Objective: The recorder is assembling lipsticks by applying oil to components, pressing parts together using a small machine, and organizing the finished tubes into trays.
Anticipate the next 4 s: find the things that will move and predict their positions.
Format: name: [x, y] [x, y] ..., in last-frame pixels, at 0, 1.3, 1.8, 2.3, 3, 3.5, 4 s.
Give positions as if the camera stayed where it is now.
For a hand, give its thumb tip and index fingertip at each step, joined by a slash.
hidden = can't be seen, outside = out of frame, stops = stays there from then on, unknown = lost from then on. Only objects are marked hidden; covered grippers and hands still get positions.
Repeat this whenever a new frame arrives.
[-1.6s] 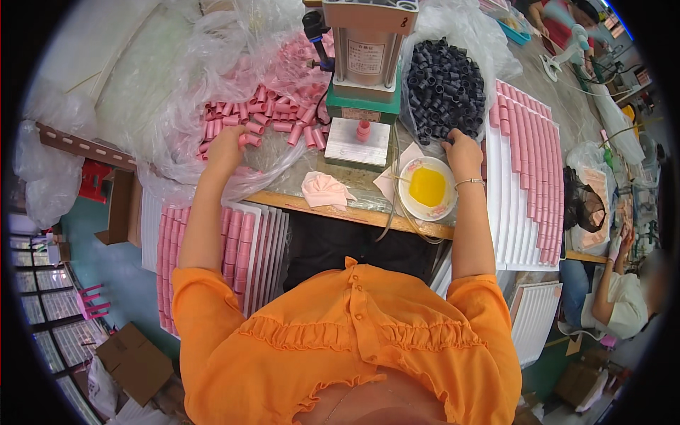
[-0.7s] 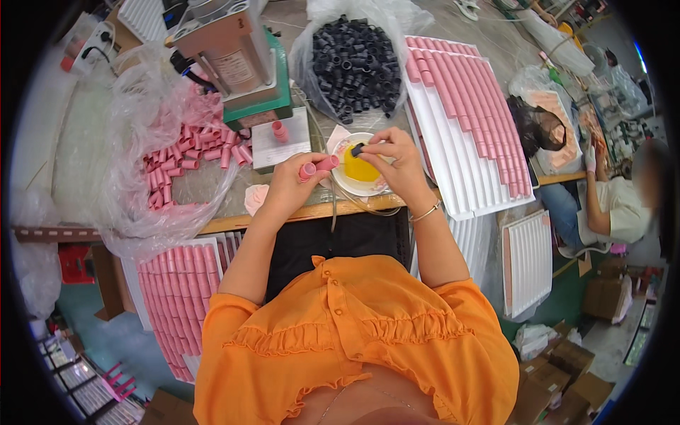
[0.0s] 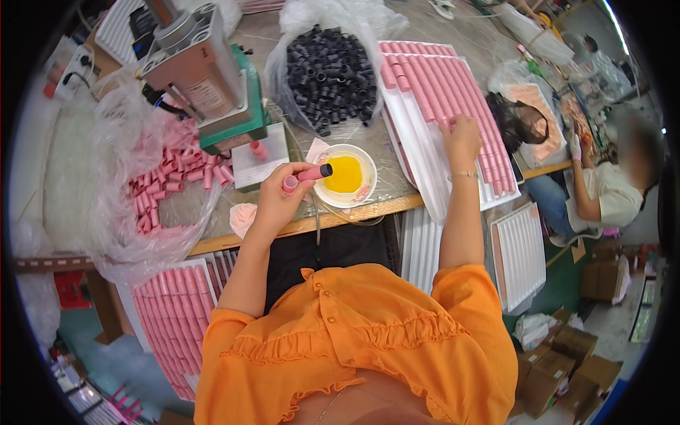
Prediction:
pink lipstick tube: [290, 185] [218, 191] [265, 201] [276, 195] [200, 176] [217, 192] [292, 201]
pink lipstick tube: [258, 150] [225, 173] [280, 195] [275, 183] [246, 182] [226, 181] [290, 187]
pink lipstick tube: [309, 174] [262, 148] stops
pink lipstick tube: hidden hidden hidden hidden hidden [245, 177] [295, 174]
black plastic insert: hidden hidden hidden hidden [343, 122] [345, 164] [305, 172]
left hand: [308, 183]/[309, 169] [239, 181]/[224, 184] [294, 210]/[272, 197] [272, 187]/[262, 177] [199, 177]/[197, 168] [239, 184]/[236, 173] [292, 174]/[298, 169]
right hand: [439, 125]/[453, 124] [271, 162]/[275, 136] [289, 196]/[289, 187] [282, 180]/[297, 177] [341, 124]/[345, 123] [350, 169]/[350, 166] [309, 184]/[310, 179]

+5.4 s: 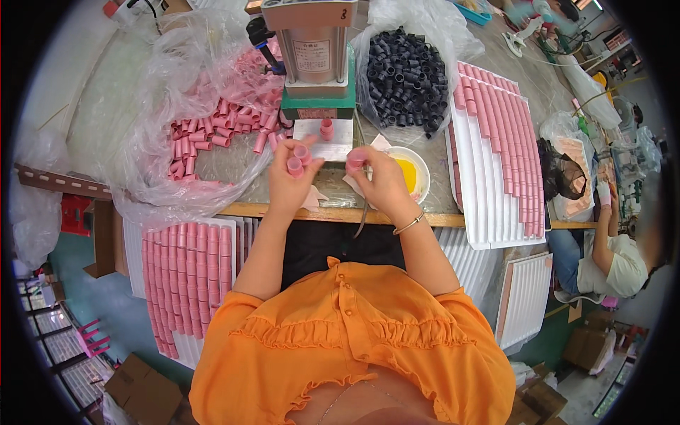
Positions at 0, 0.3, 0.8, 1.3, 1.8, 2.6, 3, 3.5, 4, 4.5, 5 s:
pink lipstick tube: [294, 166] [302, 133] [299, 184] [255, 265] [182, 347] hidden hidden hidden hidden hidden hidden
pink lipstick tube: [302, 155] [307, 163] [316, 178] [259, 252] [178, 340] hidden hidden hidden hidden hidden hidden
pink lipstick tube: [326, 129] [314, 132] [337, 178] [265, 244] hidden hidden hidden hidden hidden hidden hidden
pink lipstick tube: [355, 160] [330, 130] [324, 130] stops
pink lipstick tube: hidden hidden hidden hidden hidden hidden hidden [339, 168] [382, 183] [379, 171] [346, 169]
black plastic insert: hidden hidden hidden hidden hidden [424, 137] [422, 174] [400, 167] [386, 181] [390, 176] hidden
pink lipstick cap: hidden hidden hidden hidden hidden hidden hidden hidden hidden [516, 205] [362, 178]
left hand: [323, 161]/[307, 148] [319, 133]/[305, 120] [328, 192]/[314, 172] [257, 254]/[252, 245] [182, 342]/[173, 342] [182, 235]/[176, 225] [220, 149]/[221, 140] [332, 168]/[339, 161] [368, 177]/[376, 173] [371, 171]/[368, 159] [344, 173]/[335, 156]
right hand: [346, 174]/[352, 156] [330, 142]/[336, 128] [330, 182]/[336, 166] [374, 137]/[378, 130] [410, 104]/[417, 96] [430, 124]/[432, 128] [428, 177]/[430, 174] [405, 174]/[407, 171] [455, 199]/[471, 194] [506, 208]/[513, 211] [360, 186]/[363, 161]

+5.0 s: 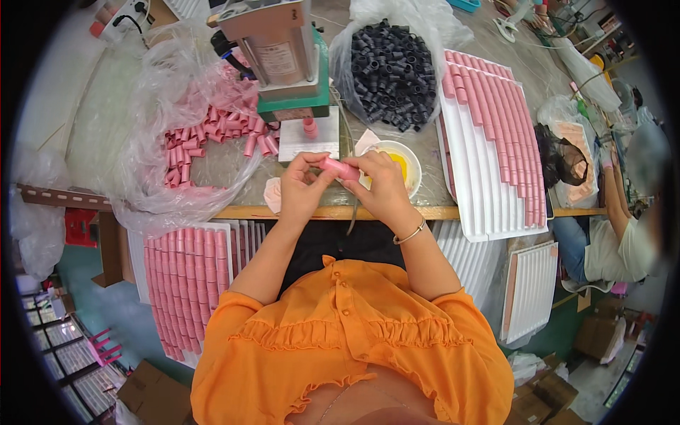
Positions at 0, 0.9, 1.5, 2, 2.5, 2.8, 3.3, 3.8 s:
pink lipstick tube: [310, 127] [332, 181] [271, 167] [234, 159] [320, 183] [332, 180] [369, 200] [381, 193]
pink lipstick tube: [333, 166] [309, 127] stops
pink lipstick tube: hidden hidden hidden [245, 150] [341, 175] [354, 172] [382, 184] [398, 180]
black plastic insert: hidden hidden hidden [408, 128] [392, 162] [386, 166] [395, 177] [407, 180]
left hand: [332, 170]/[322, 154] [333, 194]/[325, 160] [248, 144]/[237, 140] [250, 156]/[238, 151] [339, 185]/[340, 167] [352, 182]/[354, 166] [376, 179]/[388, 173] [392, 182]/[400, 177]
right hand: [349, 182]/[349, 156] [336, 179]/[338, 168] [401, 127]/[411, 122] [407, 132]/[415, 126] [397, 165]/[396, 163] [393, 176]/[399, 171] [404, 193]/[407, 190] [467, 181]/[485, 175]

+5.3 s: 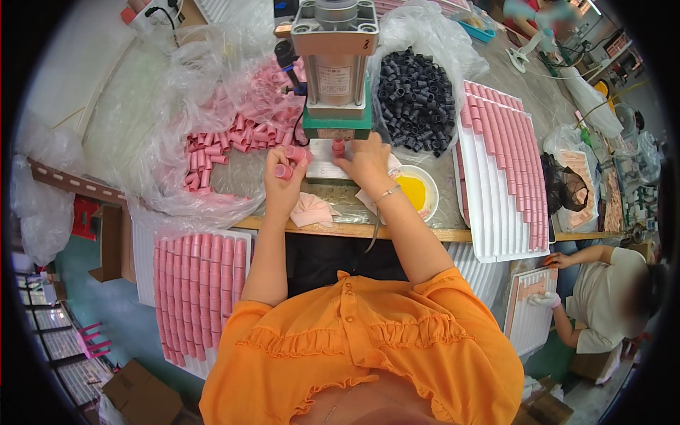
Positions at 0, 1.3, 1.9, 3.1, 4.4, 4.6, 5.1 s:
pink lipstick tube: [283, 171] [284, 164] [318, 188] [345, 194] [333, 223] [314, 284] [195, 377]
pink lipstick tube: [296, 154] hidden [331, 176] [355, 182] [342, 220] [316, 276] [189, 374]
pink lipstick tube: [339, 149] [337, 146] [337, 146] [337, 146] [355, 212] hidden hidden
pink lipstick tube: hidden hidden [348, 179] [377, 174] [337, 147] stops
black plastic insert: hidden [417, 144] [411, 181] [386, 188] hidden hidden hidden
left hand: [304, 160]/[288, 165] [283, 165]/[287, 155] [337, 176]/[337, 170] [373, 181]/[357, 171] [345, 227]/[337, 212] [315, 271]/[311, 255] [195, 368]/[185, 364]
right hand: [339, 163]/[347, 140] [415, 146]/[420, 144] [412, 187]/[415, 185] [507, 208]/[512, 211] [350, 212]/[348, 201] [318, 238]/[330, 239] [385, 160]/[382, 167]

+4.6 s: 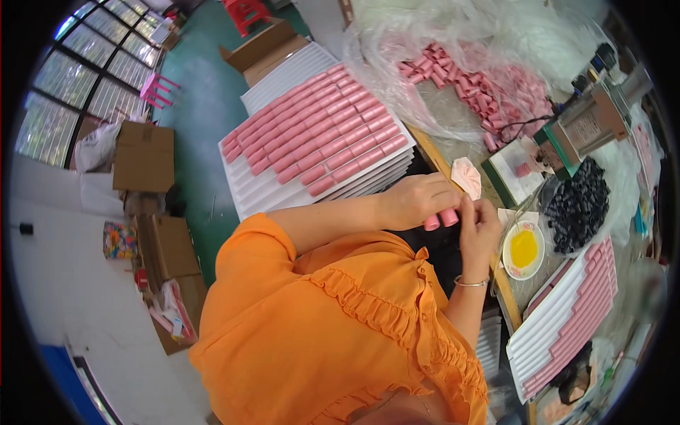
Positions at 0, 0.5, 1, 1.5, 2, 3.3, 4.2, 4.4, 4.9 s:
pink lipstick tube: [430, 221] [229, 174] [234, 175] hidden hidden hidden hidden hidden hidden
pink lipstick tube: [448, 216] [233, 165] [237, 164] hidden hidden hidden hidden hidden hidden
pink lipstick tube: [524, 169] [524, 169] [524, 169] [524, 169] [524, 169] [524, 169] [524, 169] [524, 169] [517, 154]
pink lipstick tube: hidden hidden hidden hidden hidden [521, 248] [513, 231] [511, 225] [530, 179]
black plastic insert: hidden hidden hidden hidden [563, 265] [519, 258] [509, 247] hidden hidden
pink lipstick cap: hidden hidden hidden hidden hidden hidden [508, 257] [509, 241] hidden
left hand: [441, 214]/[458, 201] [239, 170]/[237, 158] [238, 170]/[231, 158] [300, 106]/[299, 97] [417, 86]/[414, 76] [518, 241]/[523, 247] [508, 232]/[513, 219] [504, 226]/[508, 214] [513, 163]/[518, 146]
right hand: [465, 199]/[467, 210] [540, 211]/[531, 214] [563, 211]/[567, 206] [562, 225]/[566, 224] [563, 264]/[567, 270] [542, 307]/[549, 317] [502, 264]/[518, 258] [500, 247]/[516, 239] [522, 182]/[530, 183]

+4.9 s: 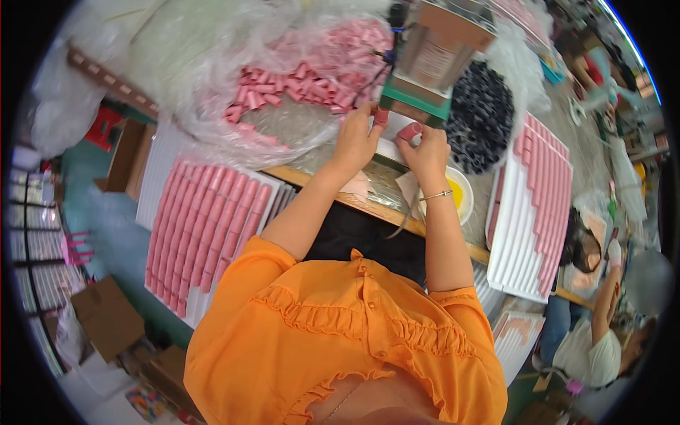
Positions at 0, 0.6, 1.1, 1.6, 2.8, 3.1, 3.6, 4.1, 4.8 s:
pink lipstick tube: [380, 118] [406, 200] [319, 115] [344, 142] [416, 188] [402, 189] [374, 133] [349, 144] [341, 120]
pink lipstick tube: [409, 132] [399, 129] [399, 129] [399, 129] [399, 129] [399, 129] [399, 129] [376, 155] hidden
pink lipstick tube: hidden hidden hidden [367, 140] [440, 192] [426, 193] [425, 152] [395, 127] [395, 127]
black plastic insert: hidden hidden [478, 165] [461, 188] [449, 196] [435, 200] hidden hidden hidden
pink lipstick cap: hidden hidden hidden hidden [547, 268] [444, 207] hidden hidden hidden
left hand: [383, 128]/[378, 109] [408, 211]/[405, 178] [329, 120]/[329, 111] [362, 154]/[365, 138] [429, 198]/[436, 184] [417, 196]/[426, 184] [386, 139]/[379, 122] [373, 152]/[366, 143] [345, 131]/[347, 104]
right hand: [403, 138]/[412, 132] [412, 197]/[418, 191] [476, 166]/[479, 162] [463, 195]/[465, 194] [542, 267]/[548, 272] [441, 216]/[461, 191] [411, 158]/[419, 151] [400, 156]/[415, 137] [441, 175]/[445, 170]

